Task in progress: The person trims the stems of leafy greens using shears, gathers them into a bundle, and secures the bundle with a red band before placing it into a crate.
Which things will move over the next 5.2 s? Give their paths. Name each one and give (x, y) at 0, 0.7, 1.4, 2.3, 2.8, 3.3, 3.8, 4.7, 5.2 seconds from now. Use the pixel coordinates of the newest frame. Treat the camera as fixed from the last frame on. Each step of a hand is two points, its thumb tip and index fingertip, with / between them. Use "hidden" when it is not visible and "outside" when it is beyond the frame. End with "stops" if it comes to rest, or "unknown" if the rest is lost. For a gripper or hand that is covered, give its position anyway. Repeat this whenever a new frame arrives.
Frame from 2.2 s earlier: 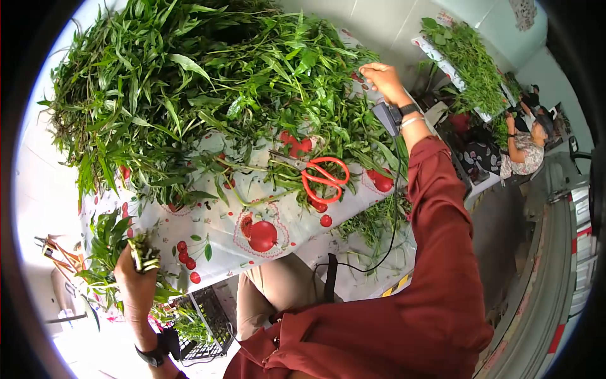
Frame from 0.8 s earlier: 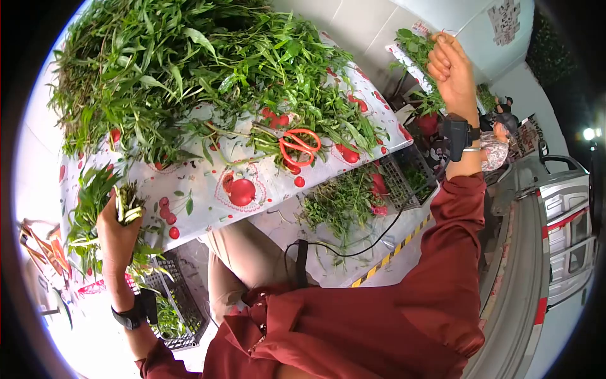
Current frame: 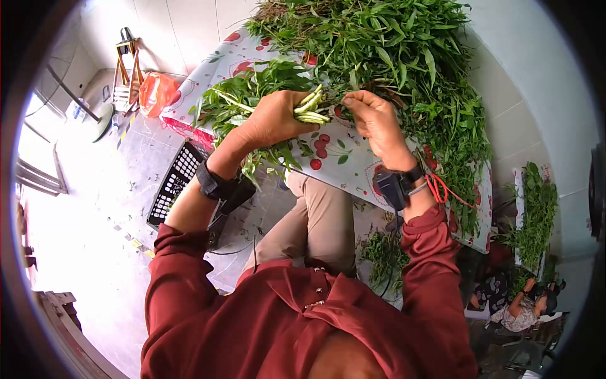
bundle of leafy greens: (258, 106) (274, 102) (272, 109) (265, 109) (264, 113) (260, 115) (262, 113) (266, 115) (267, 117)
thin red band: (336, 104) (325, 111) (340, 117) (342, 175) (326, 149) (310, 125) (317, 122) (321, 125) hidden
left hand: (311, 128)/(311, 113) (311, 139)/(317, 120) (315, 131)/(315, 114) (317, 118)/(314, 106) (325, 142)/(325, 130) (318, 140)/(313, 122) (319, 123)/(315, 109) (326, 138)/(321, 123) (323, 142)/(322, 126)
right hand: (349, 102)/(345, 101) (322, 116)/(317, 116) (362, 133)/(351, 128) (361, 210)/(357, 206) (317, 128)/(309, 117) (332, 98)/(328, 95) (334, 136)/(330, 130) (332, 148)/(332, 139) (331, 122)/(333, 120)

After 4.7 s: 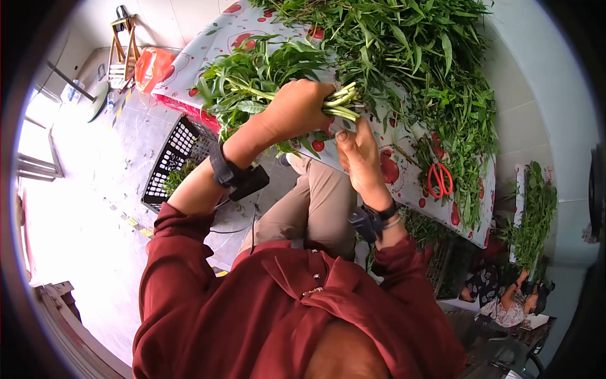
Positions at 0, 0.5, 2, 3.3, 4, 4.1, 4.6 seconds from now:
thin red band: (328, 104) hidden (332, 139) (320, 108) (330, 111) (333, 112) (327, 119)
left hand: (333, 119)/(328, 102) (329, 122)/(328, 105) (321, 109)/(316, 93) (315, 125)/(313, 109) (326, 120)/(318, 105) (325, 128)/(317, 111) (318, 135)/(317, 116)
right hand: (339, 132)/(339, 120) (340, 102)/(341, 100) (343, 164)/(341, 159) (330, 93)/(319, 89) (335, 144)/(332, 139) (342, 131)/(340, 129) (336, 107)/(330, 106)

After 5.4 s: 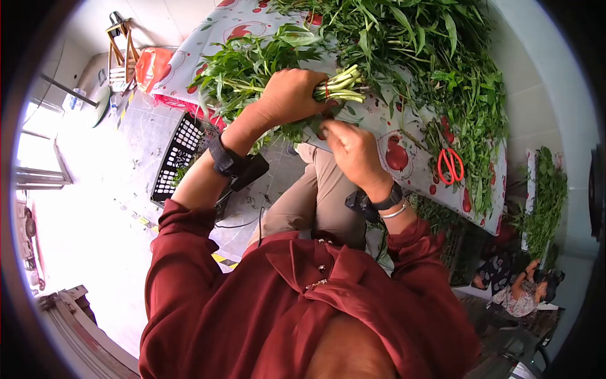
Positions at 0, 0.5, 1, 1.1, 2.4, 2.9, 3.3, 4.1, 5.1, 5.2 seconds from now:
thin red band: (327, 93) hidden hidden hidden (347, 99) (343, 110) (344, 107) (330, 119) (353, 98) hidden
left hand: (324, 106)/(325, 86) (335, 119)/(327, 100) (343, 110)/(332, 105) (343, 110)/(333, 107) (336, 104)/(338, 97) (341, 95)/(340, 96) (347, 100)/(348, 101) (340, 102)/(342, 106) (344, 100)/(348, 93) (344, 100)/(349, 93)
right hand: (331, 128)/(328, 122) (342, 96)/(343, 96) (342, 94)/(338, 88) (341, 94)/(338, 86) (357, 94)/(360, 93) (349, 130)/(347, 126) (351, 111)/(344, 108) (340, 117)/(343, 112) (357, 105)/(352, 101) (360, 103)/(352, 97)

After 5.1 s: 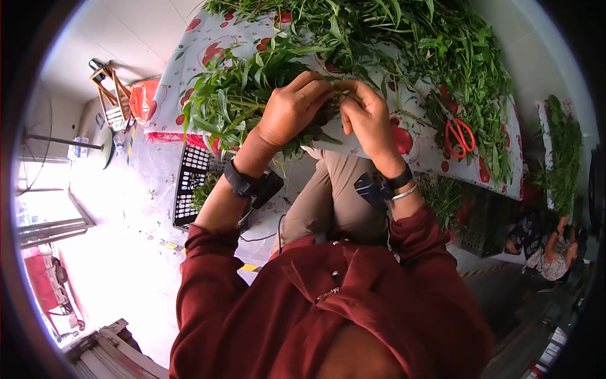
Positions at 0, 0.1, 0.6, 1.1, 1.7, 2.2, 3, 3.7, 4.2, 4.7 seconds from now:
thin red band: (336, 92) hidden hidden hidden (334, 103) (333, 106) (329, 104) (337, 106) (344, 112) (347, 96)
left hand: (327, 96)/(329, 87) (327, 96)/(330, 87) (324, 93)/(327, 88) (325, 93)/(328, 88) (319, 88)/(322, 83) (319, 81)/(314, 79) (332, 79)/(323, 102) (339, 78)/(330, 99) (339, 107)/(336, 106) (333, 109)/(340, 105)
right hand: (342, 98)/(336, 95) (344, 95)/(334, 91) (338, 98)/(328, 94) (343, 95)/(336, 97) (345, 119)/(342, 122) (346, 130)/(343, 127) (336, 131)/(335, 128) (344, 130)/(342, 131) (352, 121)/(351, 123) (361, 96)/(357, 87)

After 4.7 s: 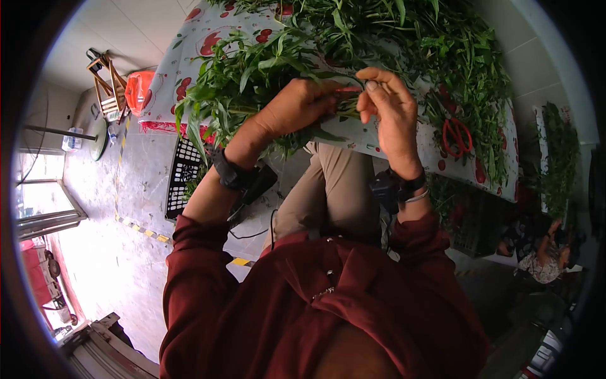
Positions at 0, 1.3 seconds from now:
thin red band: (347, 90) (339, 101)
left hand: (332, 102)/(339, 99) (327, 105)/(328, 84)

